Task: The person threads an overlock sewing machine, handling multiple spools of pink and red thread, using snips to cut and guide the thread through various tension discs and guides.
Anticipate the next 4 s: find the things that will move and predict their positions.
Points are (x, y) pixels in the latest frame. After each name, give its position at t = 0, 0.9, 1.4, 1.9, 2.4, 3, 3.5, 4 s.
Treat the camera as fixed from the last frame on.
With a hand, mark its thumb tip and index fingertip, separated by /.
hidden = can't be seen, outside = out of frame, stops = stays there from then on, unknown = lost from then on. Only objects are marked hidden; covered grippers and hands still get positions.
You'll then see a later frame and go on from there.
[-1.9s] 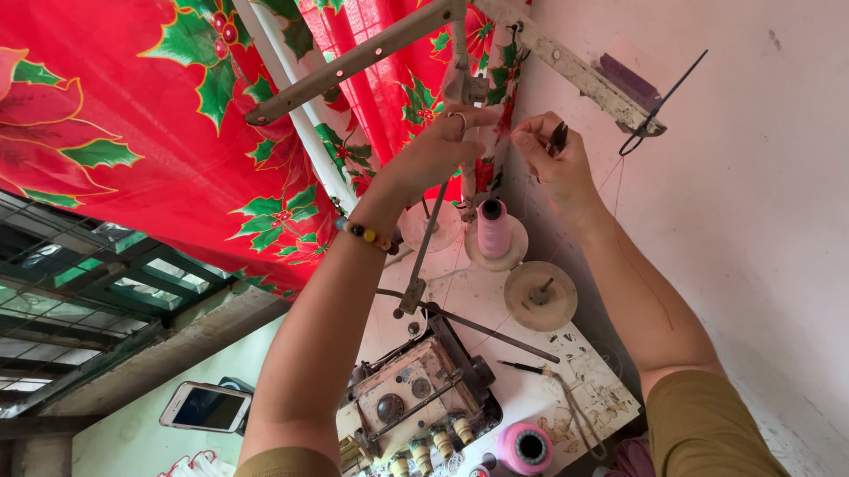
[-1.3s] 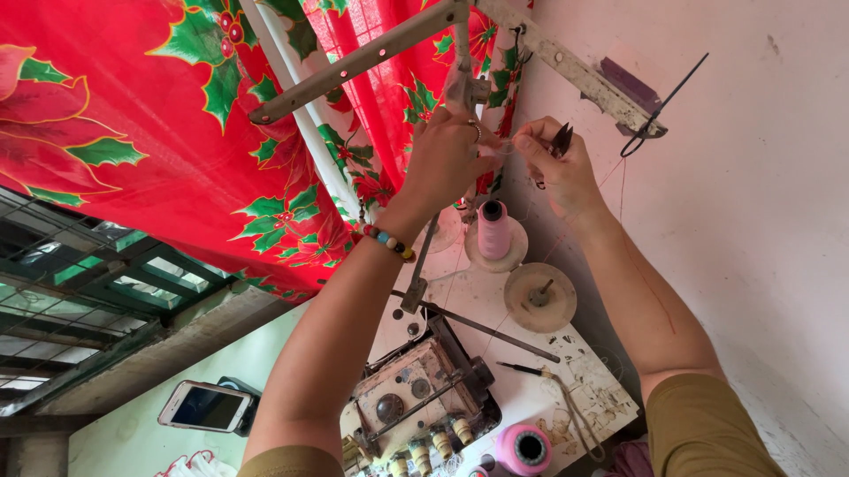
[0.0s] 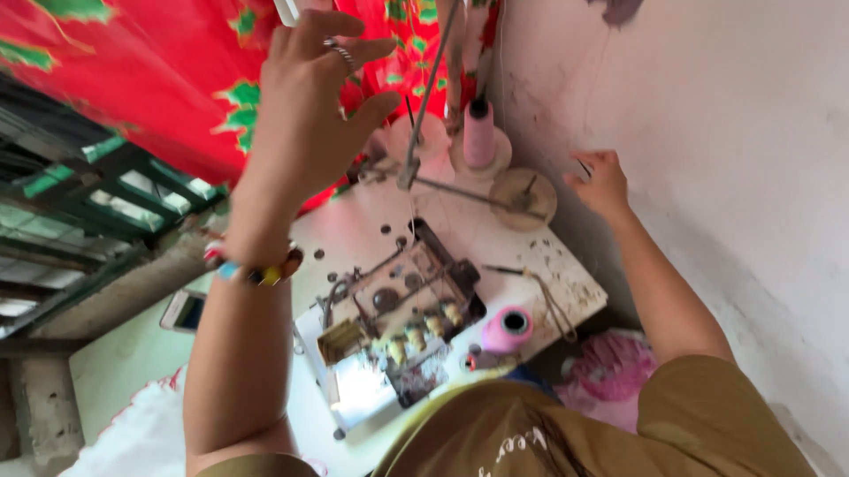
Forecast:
large pink thread cone: (505, 331) (552, 308) (602, 249) (606, 261) (589, 282) (586, 236) (539, 171) (537, 175)
black thread snips: (584, 168) (617, 305) (612, 357) (612, 363) (746, 351) (645, 351) (634, 300) (633, 289)
left hand: (398, 98)/(395, 47) (555, 363)/(547, 288) (619, 246)/(586, 229) (596, 225)/(618, 248) (591, 242)/(610, 268) (603, 265)/(580, 217) (563, 191)/(523, 158) (560, 195)/(522, 163)
right hand: (564, 174)/(575, 154) (548, 329)/(565, 274) (638, 323)/(610, 324) (627, 346)/(598, 327) (729, 315)/(716, 335) (608, 326)/(607, 329) (617, 287)/(614, 287) (613, 274)/(611, 273)

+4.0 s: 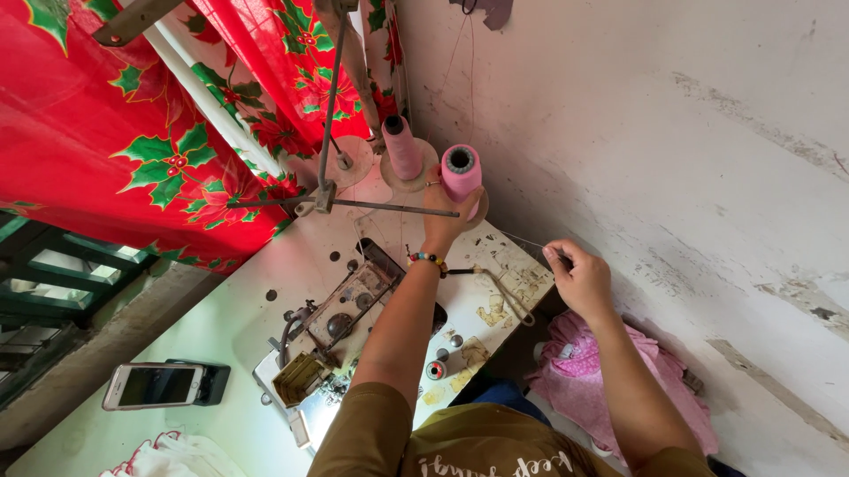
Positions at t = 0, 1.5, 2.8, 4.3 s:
large pink thread cone: (462, 175) (459, 188) (455, 196) (455, 196)
black thread snips: (565, 261) (519, 207) (509, 128) (557, 75)
left hand: (484, 189)/(444, 166) (478, 203)/(442, 176) (436, 334)/(443, 302) (437, 40)/(421, 74)
right hand: (546, 252)/(544, 251) (493, 200)/(497, 199) (488, 114)/(485, 118) (513, 58)/(513, 69)

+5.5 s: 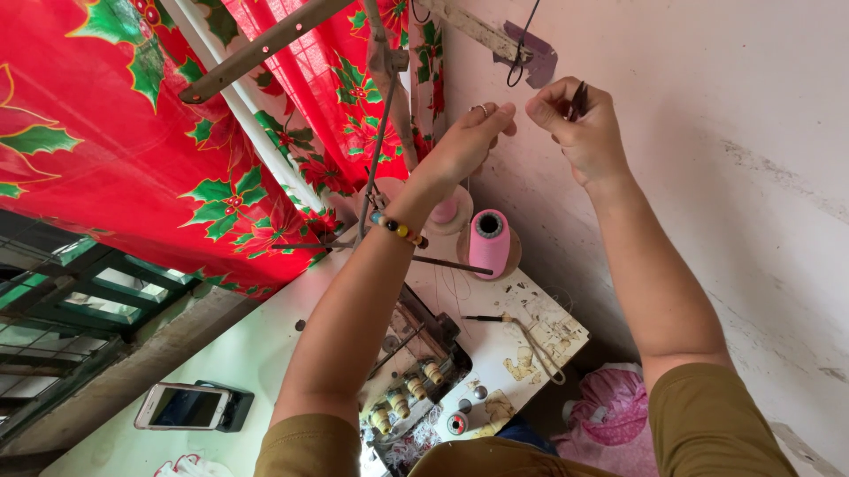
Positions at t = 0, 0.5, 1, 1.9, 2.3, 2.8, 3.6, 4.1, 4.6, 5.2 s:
black thread snips: (577, 103) (566, 107) (563, 116) (555, 266) (587, 271) (629, 260) (702, 236) (678, 258) (647, 198) (581, 200)
left hand: (511, 109)/(512, 131) (495, 83)/(495, 91) (499, 75)/(501, 86) (446, 284)/(459, 262) (494, 200)/(487, 196) (643, 200)/(636, 204) (596, 199)/(557, 224) (567, 192)/(545, 215) (565, 218)/(537, 188) (497, 160)/(490, 188)
right hand: (526, 102)/(537, 109) (532, 82)/(529, 90) (513, 91)/(524, 79) (513, 259)/(513, 255) (546, 261)/(548, 262) (585, 260)/(584, 260) (685, 205)/(685, 218) (642, 226)/(677, 190) (591, 181)/(585, 194) (549, 190)/(540, 204)

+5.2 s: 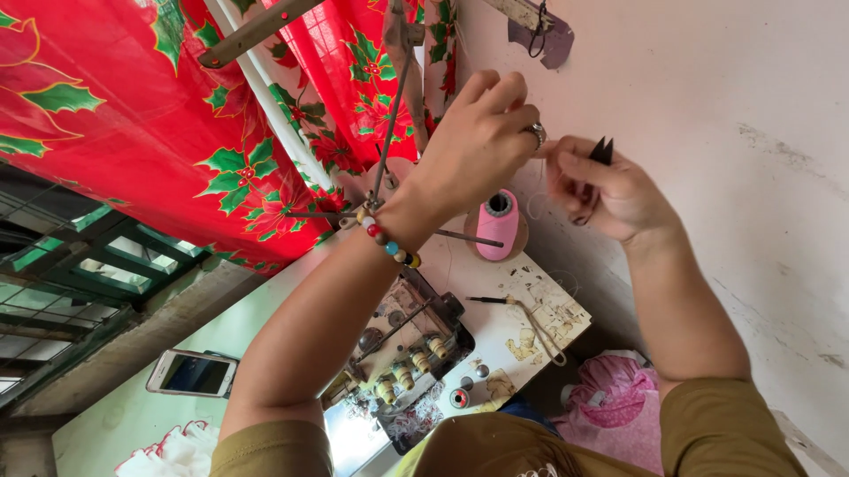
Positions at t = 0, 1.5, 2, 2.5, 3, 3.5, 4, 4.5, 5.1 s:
small pink spool with green ends: (460, 397) (460, 397) (460, 397) (460, 397) (460, 397) (470, 399) (437, 439) outside (292, 463)
black thread snips: (596, 166) (568, 175) (566, 177) (538, 167) (607, 217) (537, 385) (487, 393) (472, 429) (423, 469)
left hand: (515, 123)/(506, 151) (461, 170)/(463, 163) (448, 86)/(457, 103) (552, 259)/(564, 262) (554, 406)/(571, 404) (434, 464)/(445, 454) (428, 448)/(425, 423) (377, 439)/(398, 400) (344, 417)/(360, 377)
right hand: (564, 155)/(554, 170) (529, 160)/(527, 166) (524, 171)/(528, 178) (507, 165)/(515, 177) (586, 211)/(586, 204) (512, 388)/(515, 369) (454, 401)/(458, 393) (430, 419)/(426, 392) (376, 474)/(378, 470)

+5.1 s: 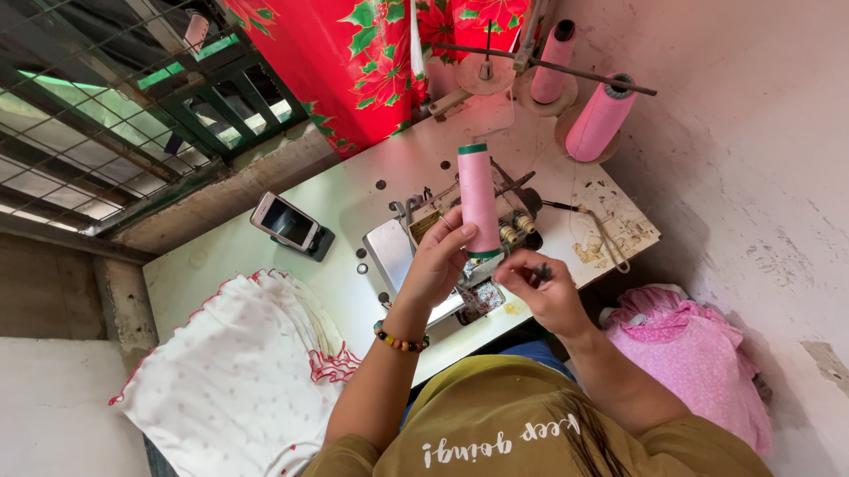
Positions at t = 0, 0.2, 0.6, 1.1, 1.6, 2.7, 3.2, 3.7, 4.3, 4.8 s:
small pink spool with green ends: (478, 201) (483, 202) (550, 234) (655, 115) (523, 45) (490, 36) stops
black thread snips: (540, 274) (574, 275) (586, 262) (683, 147) (545, 63) outside outside (514, 5) outside outside
left hand: (470, 225)/(481, 200) (478, 228)/(489, 206) (531, 277)/(532, 234) (443, 166)/(439, 150) (441, 49)/(429, 32) outside outside outside outside outside
right hand: (495, 275)/(494, 275) (552, 272)/(543, 281) (560, 252)/(556, 247) (642, 136)/(660, 138) (524, 66)/(535, 55) outside outside outside outside outside

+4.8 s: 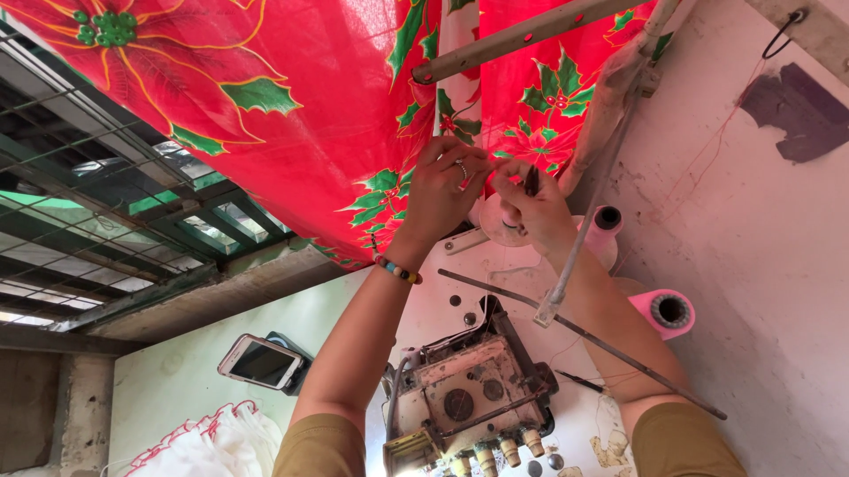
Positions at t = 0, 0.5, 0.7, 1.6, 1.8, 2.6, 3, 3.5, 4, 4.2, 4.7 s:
black thread snips: (531, 182) (519, 208) (534, 190) (562, 173) (561, 173) (556, 165) (646, 373) (562, 458) (556, 385) hidden hidden
left hand: (488, 167)/(487, 168) (495, 188)/(489, 175) (495, 191)/(489, 177) (464, 179)/(455, 181) (506, 199)/(497, 166) (459, 211)/(451, 188) (364, 366)/(355, 332) outside/(329, 475) outside outside outside
right hand: (497, 177)/(499, 181) (482, 202)/(488, 193) (502, 181)/(500, 170) (527, 162)/(525, 163) (524, 161)/(522, 162) (530, 153)/(541, 142) (617, 362)/(615, 352) (548, 443)/(537, 449) (549, 378)/(549, 360) (546, 358)/(539, 339) (544, 360)/(536, 342)

